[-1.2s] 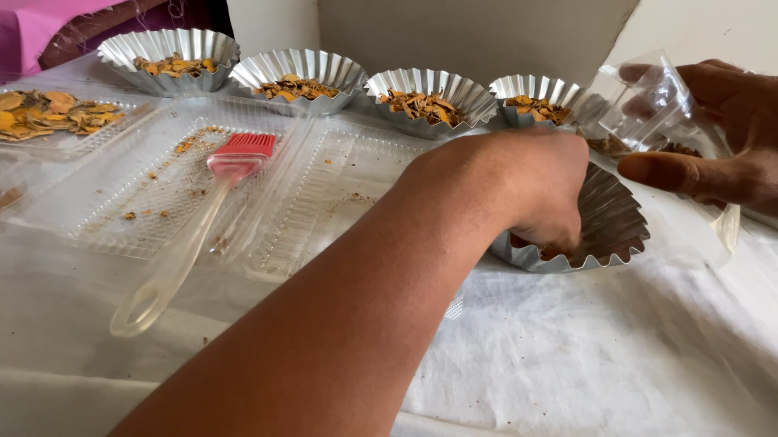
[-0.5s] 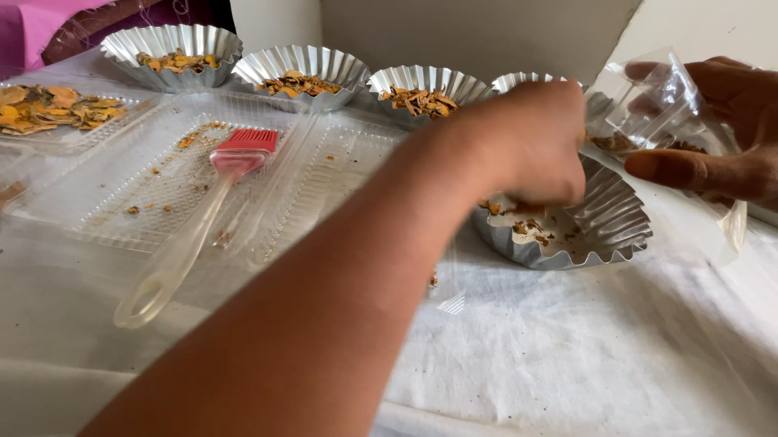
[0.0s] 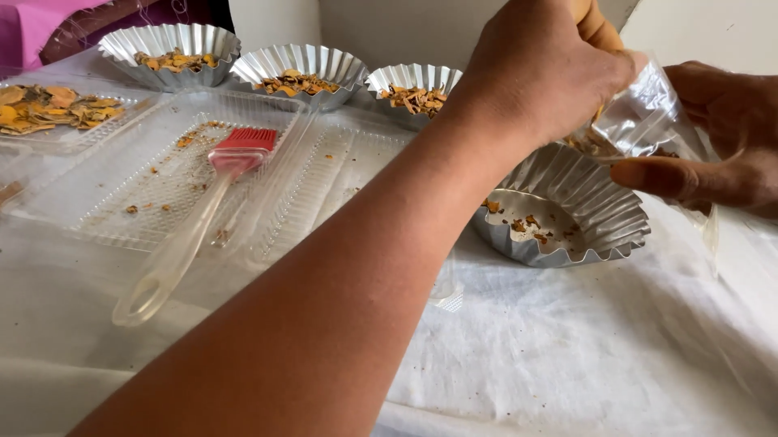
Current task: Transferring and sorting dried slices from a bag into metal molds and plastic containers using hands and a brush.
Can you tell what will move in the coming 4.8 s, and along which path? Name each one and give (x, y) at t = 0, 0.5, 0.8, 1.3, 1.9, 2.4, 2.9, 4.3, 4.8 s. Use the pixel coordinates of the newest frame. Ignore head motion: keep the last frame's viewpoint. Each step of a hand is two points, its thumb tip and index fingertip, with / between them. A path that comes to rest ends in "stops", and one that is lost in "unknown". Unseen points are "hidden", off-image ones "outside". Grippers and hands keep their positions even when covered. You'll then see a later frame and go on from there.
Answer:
left hand: (626, 71)/(609, 82) (586, 73)/(600, 52) outside/(564, 58) (659, 45)/outside (539, 74)/(559, 51) (529, 228)/(535, 222) (532, 219)/(543, 220) (546, 211)/(556, 210) (547, 221)/(555, 225)
right hand: (622, 174)/(610, 108) (635, 159)/(613, 60) (637, 160)/(619, 54) (630, 164)/(612, 88) (631, 163)/(623, 66) (614, 170)/(606, 87) (620, 171)/(605, 91) (638, 171)/(624, 79) (636, 171)/(621, 78)

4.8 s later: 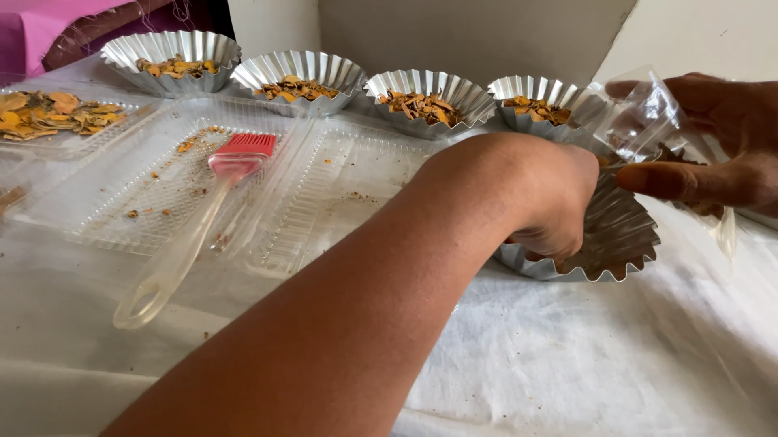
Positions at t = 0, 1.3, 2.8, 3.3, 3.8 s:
clear plastic bag of dried slices: (656, 140) (666, 133) (672, 67) (650, 72) (755, 101)
left hand: (543, 226)/(551, 230) (539, 178)/(544, 187) (615, 30)/(615, 45) (659, 31)/(656, 32) (687, 28)/(681, 15)

